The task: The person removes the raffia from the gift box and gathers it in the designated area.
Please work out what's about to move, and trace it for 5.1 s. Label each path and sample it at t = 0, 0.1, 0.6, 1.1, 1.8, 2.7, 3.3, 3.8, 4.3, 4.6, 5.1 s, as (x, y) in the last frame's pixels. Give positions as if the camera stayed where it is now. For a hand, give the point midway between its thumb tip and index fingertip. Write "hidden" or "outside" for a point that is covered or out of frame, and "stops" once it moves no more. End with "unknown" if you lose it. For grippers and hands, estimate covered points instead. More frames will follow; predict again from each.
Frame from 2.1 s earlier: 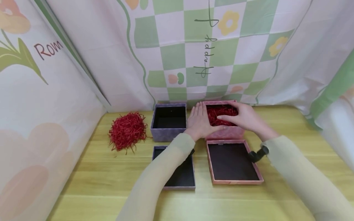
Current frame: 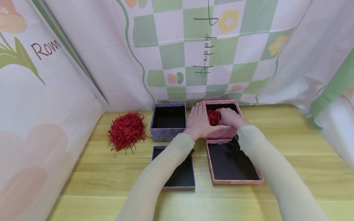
red raffia bunch: (214, 117) (214, 117) (214, 116) (214, 113) (220, 110) (241, 102) (267, 105) (265, 116) (263, 121) (262, 121) (266, 123)
right hand: (222, 120) (222, 120) (224, 118) (223, 115) (227, 107) (247, 96) (270, 100) (271, 111) (269, 115) (268, 116) (273, 108)

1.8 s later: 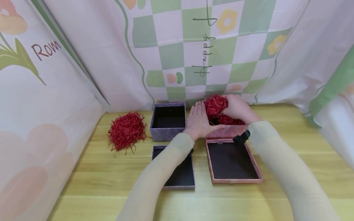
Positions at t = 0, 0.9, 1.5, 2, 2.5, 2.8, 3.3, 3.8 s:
red raffia bunch: (220, 109) (240, 101) (266, 105) (264, 116) (262, 121) (261, 121) (265, 123) (265, 123)
right hand: (227, 107) (246, 95) (269, 99) (270, 110) (268, 115) (267, 115) (272, 108) (290, 95)

